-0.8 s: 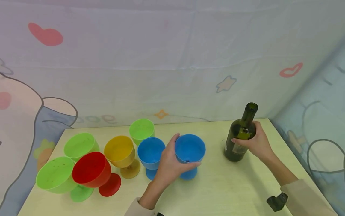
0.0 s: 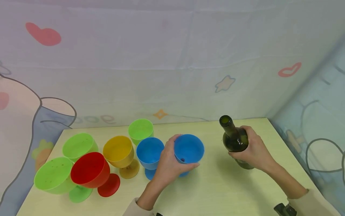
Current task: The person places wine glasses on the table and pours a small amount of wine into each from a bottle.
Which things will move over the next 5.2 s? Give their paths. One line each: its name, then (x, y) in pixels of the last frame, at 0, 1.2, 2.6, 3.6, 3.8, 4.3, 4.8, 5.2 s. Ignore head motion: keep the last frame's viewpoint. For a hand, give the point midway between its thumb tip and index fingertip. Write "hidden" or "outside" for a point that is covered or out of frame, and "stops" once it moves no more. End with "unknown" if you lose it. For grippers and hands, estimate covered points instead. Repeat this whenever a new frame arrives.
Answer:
dark green wine bottle: hidden (244, 149) (252, 145) (256, 143) stops

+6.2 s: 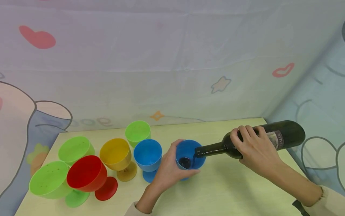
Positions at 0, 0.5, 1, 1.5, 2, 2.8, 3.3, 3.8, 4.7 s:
dark green wine bottle: (254, 141) (255, 141) (254, 143) (252, 146) (251, 149) (248, 154) (247, 157) (251, 151) (261, 147)
right hand: (232, 144) (232, 144) (232, 145) (233, 146) (233, 147) (232, 153) (232, 154) (241, 145) (256, 139)

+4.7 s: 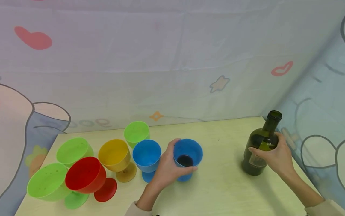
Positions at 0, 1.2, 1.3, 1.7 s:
blue plastic goblet: (188, 158) (191, 144) (192, 142) (195, 137)
dark green wine bottle: (260, 146) (267, 149) stops
left hand: (185, 149) (188, 135) (189, 133) (193, 128)
right hand: (256, 138) (262, 141) stops

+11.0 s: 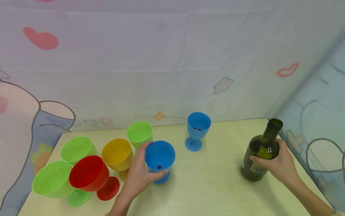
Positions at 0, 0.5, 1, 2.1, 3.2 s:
blue plastic goblet: (160, 160) (166, 159) (174, 159) (183, 163) (184, 165)
dark green wine bottle: (261, 153) (252, 154) (240, 153) (249, 158) (254, 153)
left hand: (160, 152) (165, 151) (173, 152) (183, 156) (183, 159)
right hand: (255, 145) (245, 146) (234, 151) (228, 156) (228, 154)

